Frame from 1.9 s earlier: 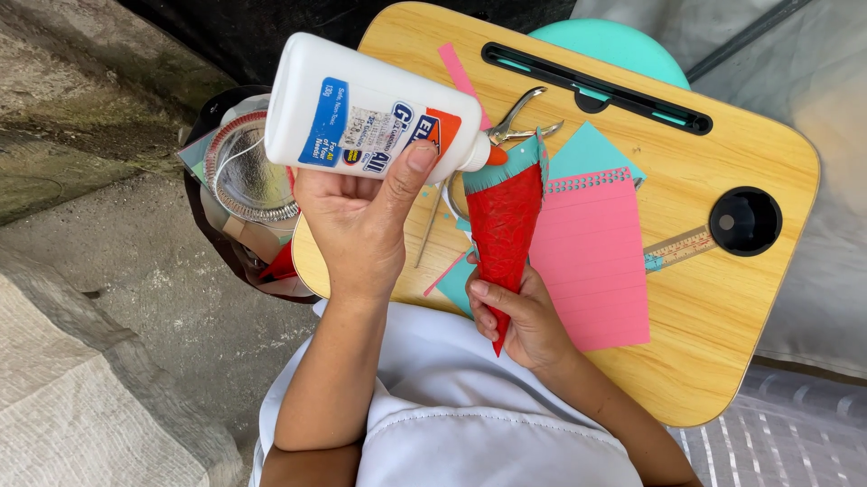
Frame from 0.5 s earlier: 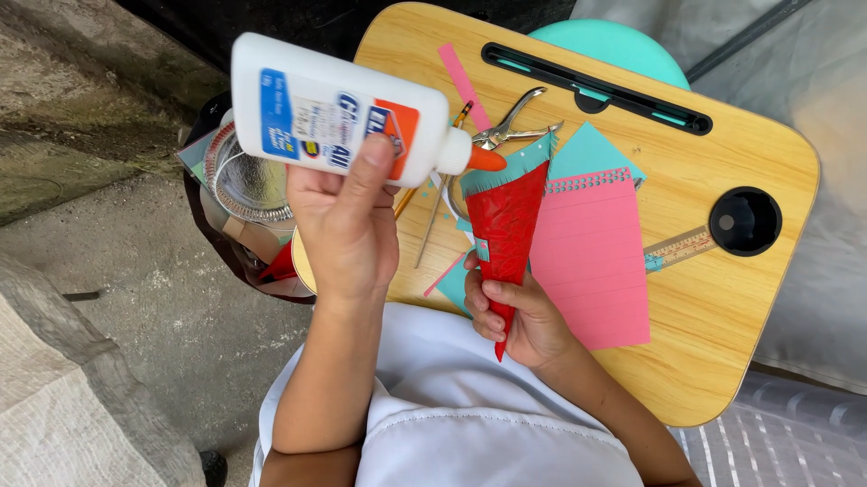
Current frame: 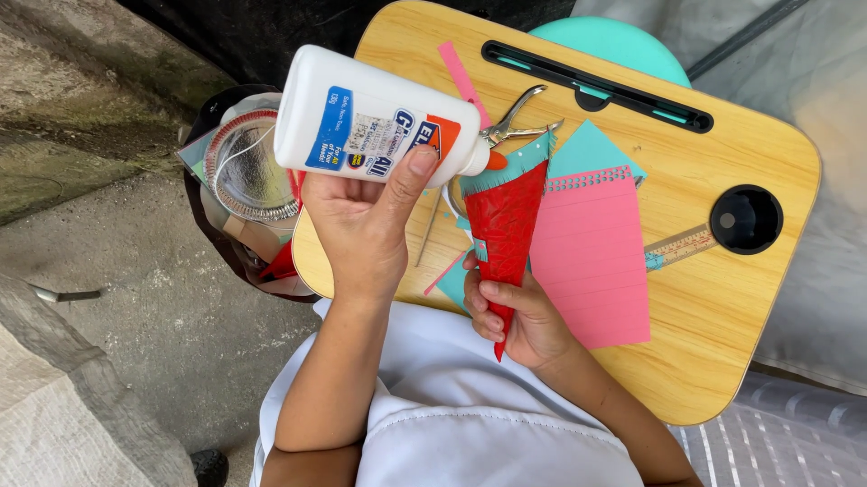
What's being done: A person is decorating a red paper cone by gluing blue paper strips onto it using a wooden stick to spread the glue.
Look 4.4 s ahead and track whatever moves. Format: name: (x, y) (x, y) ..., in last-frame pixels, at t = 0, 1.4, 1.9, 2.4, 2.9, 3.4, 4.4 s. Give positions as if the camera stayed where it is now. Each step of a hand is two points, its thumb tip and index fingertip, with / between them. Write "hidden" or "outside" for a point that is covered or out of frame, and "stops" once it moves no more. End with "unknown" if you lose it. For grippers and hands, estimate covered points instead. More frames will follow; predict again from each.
white glue bottle with orange tip: (386, 124) (375, 120) (393, 126) (396, 127) (364, 122) (389, 128) (401, 132)
left hand: (429, 152)/(402, 121) (410, 147)/(373, 109) (438, 153)/(413, 124) (442, 153)/(415, 123) (365, 136)/(352, 94) (429, 155)/(402, 121) (446, 160)/(420, 129)
right hand: (483, 287)/(469, 270) (495, 283)/(473, 270) (495, 284)/(473, 269) (490, 285)/(475, 272) (500, 287)/(476, 270) (516, 290)/(489, 277) (513, 291)/(488, 278)

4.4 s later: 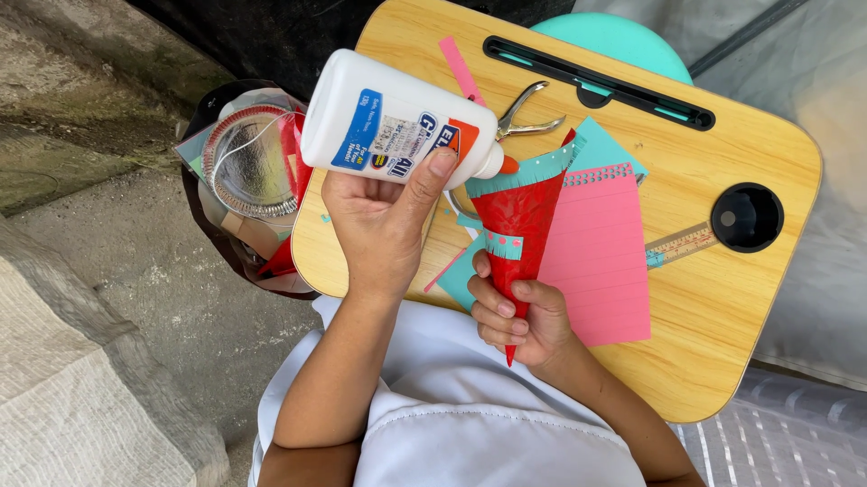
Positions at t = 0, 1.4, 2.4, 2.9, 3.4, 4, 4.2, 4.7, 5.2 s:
white glue bottle with orange tip: (404, 127) (414, 138) (412, 149) (417, 152) (363, 126) (401, 136) (406, 137) stops
red paper cone with blue trim: (518, 235) (534, 241) (550, 243) stops
left hand: (449, 156)/(423, 124) (461, 172)/(442, 144) (460, 183)/(440, 155) (467, 186)/(448, 161) (355, 145)/(351, 99) (439, 169)/(416, 134) (451, 170)/(429, 136) (458, 173)/(439, 144) (452, 175)/(432, 144)
right hand: (515, 290)/(489, 276) (542, 303)/(507, 290) (558, 307)/(524, 298) (555, 307)/(522, 298) (564, 302)/(531, 293) stops

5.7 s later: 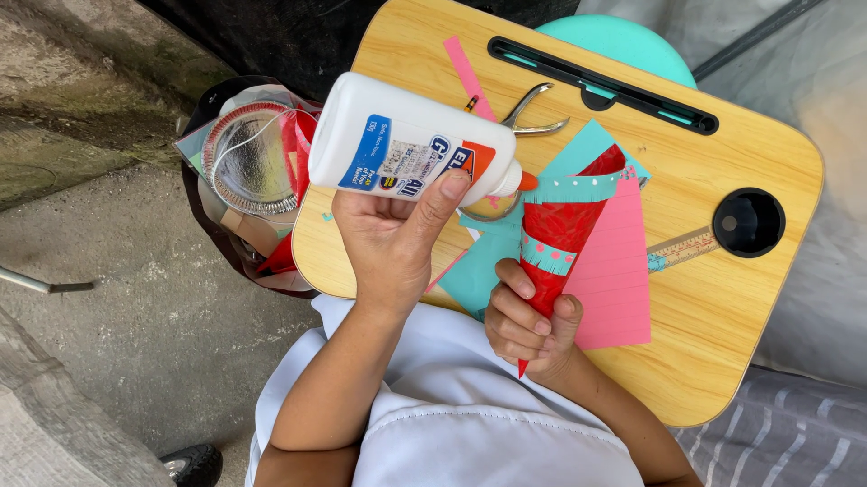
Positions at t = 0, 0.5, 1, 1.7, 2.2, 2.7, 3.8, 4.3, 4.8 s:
white glue bottle with orange tip: (416, 146) (357, 116) (368, 63) (425, 64) stops
red paper cone with blue trim: (558, 243) (559, 242) (559, 237) (578, 230) (587, 222) (637, 187) (580, 224) (583, 229) (581, 231)
thin wooden stick: (443, 192) (443, 192) (443, 192) (443, 192) (443, 192) (440, 184) (488, 303) (510, 303) (509, 310)
left hand: (461, 177)/(438, 144) (364, 142)/(344, 99) (339, 70)/(315, 28) (407, 53)/(427, 57) (382, 70)/(398, 92) (438, 231)/(419, 230) (553, 242)/(549, 242) (556, 229)/(555, 243) (559, 229)/(553, 241)
right hand: (563, 304)/(530, 297) (566, 302)/(534, 296) (567, 295)/(535, 289) (580, 287)/(549, 275) (575, 278)/(548, 264) (579, 231)/(573, 214) (531, 291)/(515, 278) (531, 302)/(524, 297) (526, 300)/(523, 300)

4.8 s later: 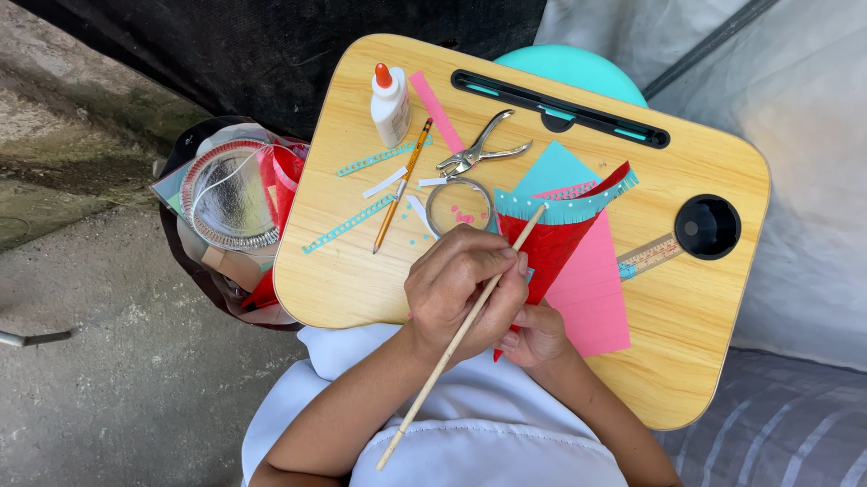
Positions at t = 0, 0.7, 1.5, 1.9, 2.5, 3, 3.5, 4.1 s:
red paper cone with blue trim: (551, 246) (547, 248) (547, 250) (548, 250) (591, 218) (610, 204) (596, 204) (590, 205)
thin wooden stick: (462, 335) (430, 280) (421, 304) (419, 284) (375, 234) (376, 228) (388, 231) (395, 231)
left hand: (520, 250)/(516, 262) (499, 250)/(483, 250) (508, 249)/(496, 247) (498, 244)/(485, 241) (447, 214)/(437, 201) (434, 214)/(429, 209) (435, 218)/(433, 215) (438, 219)/(435, 221)
right hand: (505, 317)/(503, 316) (510, 315)/(492, 293) (509, 321)/(485, 295) (512, 319)/(490, 289) (549, 269)/(541, 237) (582, 237)/(576, 221) (569, 237)/(555, 223) (566, 238)/(550, 225)

